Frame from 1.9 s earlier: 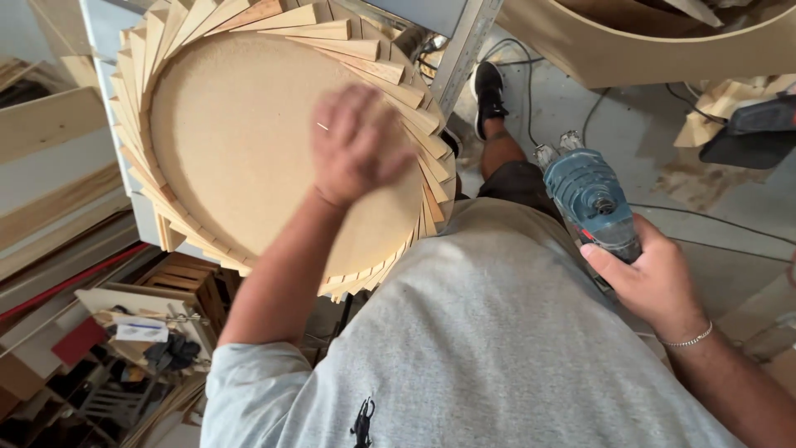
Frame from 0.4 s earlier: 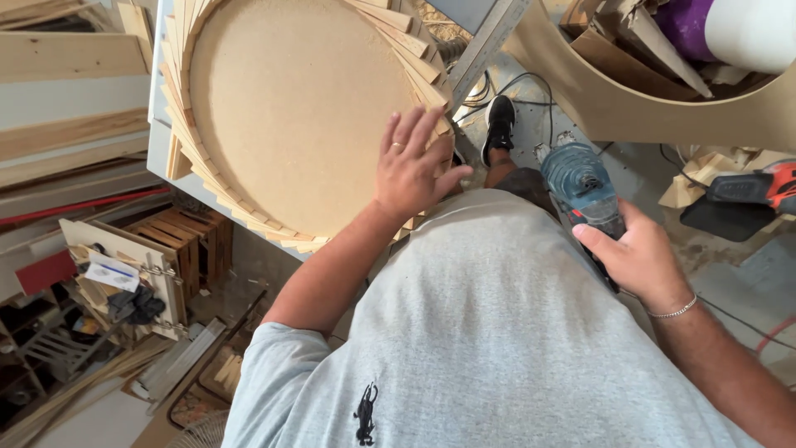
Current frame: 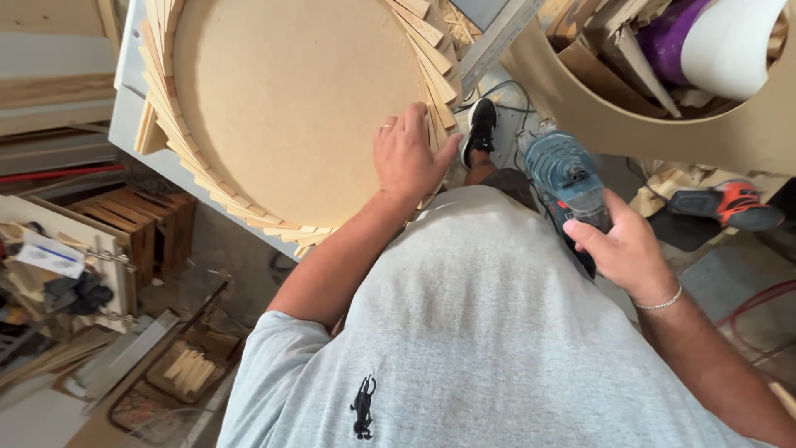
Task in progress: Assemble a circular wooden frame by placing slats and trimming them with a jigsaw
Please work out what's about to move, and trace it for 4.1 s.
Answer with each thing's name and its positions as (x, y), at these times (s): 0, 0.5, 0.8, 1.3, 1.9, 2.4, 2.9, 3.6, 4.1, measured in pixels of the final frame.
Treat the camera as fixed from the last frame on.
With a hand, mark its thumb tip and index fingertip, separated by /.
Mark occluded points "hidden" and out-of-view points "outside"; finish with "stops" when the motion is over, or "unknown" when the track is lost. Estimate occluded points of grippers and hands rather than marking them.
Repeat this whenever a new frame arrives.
blue corded jigsaw: (566, 180) (532, 179) (504, 168) stops
left hand: (457, 137)/(426, 119) (444, 135)/(408, 129) unknown
right hand: (571, 223)/(574, 209) (544, 226)/(554, 220) (515, 222)/(524, 212) (504, 227)/(513, 215) stops

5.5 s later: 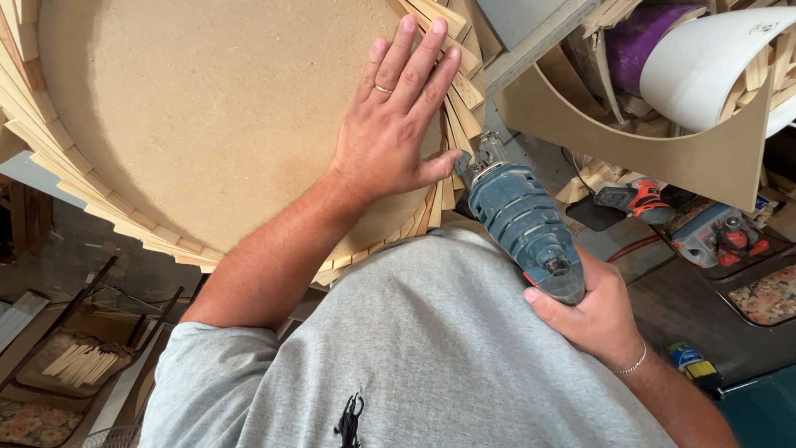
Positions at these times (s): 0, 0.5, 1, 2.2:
blue corded jigsaw: (524, 221) (523, 220) (521, 218) (582, 245)
left hand: (468, 151)/(459, 53) (462, 150)/(458, 52) (460, 149)/(457, 53) (520, 217)/(488, 179)
right hand: (528, 291)/(536, 273) (528, 289)/(537, 274) (525, 290)/(540, 271) (576, 292)/(579, 269)

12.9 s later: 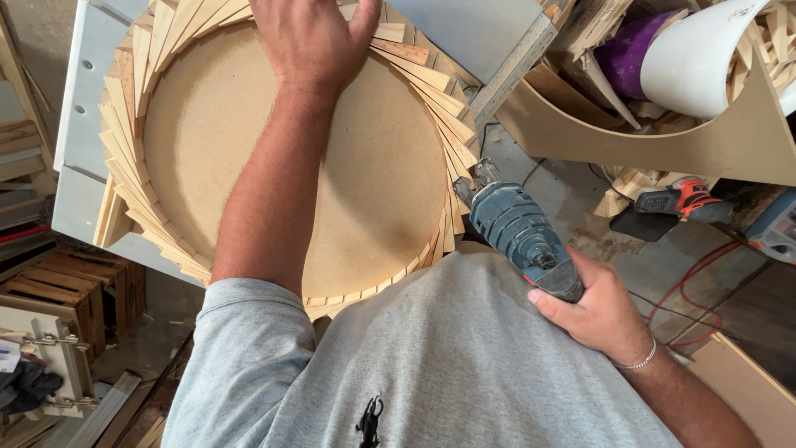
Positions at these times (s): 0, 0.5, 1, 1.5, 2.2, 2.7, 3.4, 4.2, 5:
blue corded jigsaw: (522, 236) (530, 242) (613, 263) (661, 272) (654, 261) (517, 179) (301, 175) (319, 179) (319, 179)
right hand: (532, 294)/(535, 258) (543, 296)/(545, 265) (626, 297)/(610, 279) (683, 304)/(645, 277) (665, 296)/(654, 273) (543, 250)/(548, 207) (368, 215)/(331, 207) outside unknown

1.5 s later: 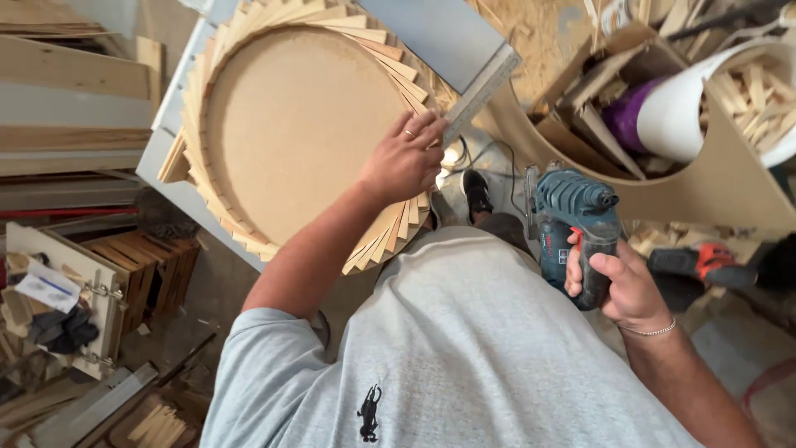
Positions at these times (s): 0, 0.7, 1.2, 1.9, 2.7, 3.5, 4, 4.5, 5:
blue corded jigsaw: (572, 224) (556, 197) (437, 104) (305, 119) (316, 128) stops
small thin wooden slat: hidden hidden hidden hidden hidden hidden (413, 146) (443, 184) (441, 189)
left hand: (439, 168)/(443, 156) (450, 198)/(449, 172) (409, 252)/(377, 234) (399, 244)/(377, 233) (405, 254)/(375, 241) (407, 249)/(376, 232) (390, 246)/(373, 243) (392, 250)/(377, 242) (403, 233)/(390, 222)
right hand: (594, 259)/(571, 242) (570, 241)/(564, 223) (466, 189)/(462, 142) (349, 170)/(317, 152) outside unknown

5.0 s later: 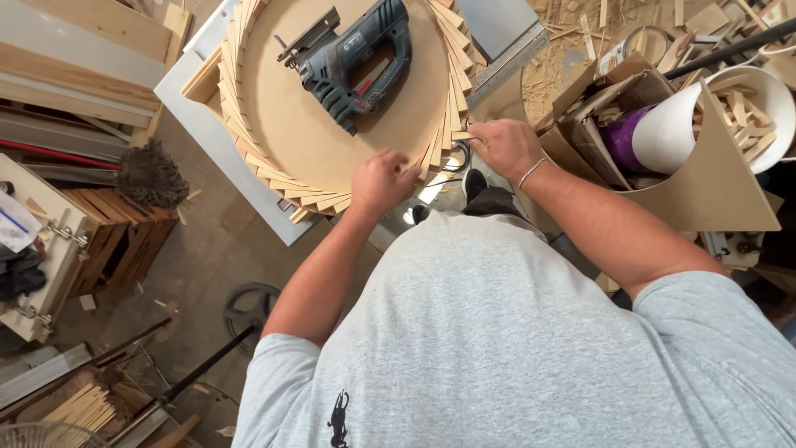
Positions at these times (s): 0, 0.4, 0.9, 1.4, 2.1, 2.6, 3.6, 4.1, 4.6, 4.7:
left hand: (420, 172)/(408, 162) (462, 151)/(461, 135) (452, 133)/(438, 124) (455, 128)/(438, 123) (446, 115)/(429, 122) (445, 127)/(428, 121) stops
right hand: (469, 140)/(472, 137) (471, 147)/(478, 156) (470, 137)/(470, 133) (475, 126)/(473, 141) (463, 132)/(464, 121) (458, 129)/(464, 122) (464, 129)/(484, 108) (441, 162)/(442, 145) (452, 171)/(452, 157) (450, 169)/(450, 148)

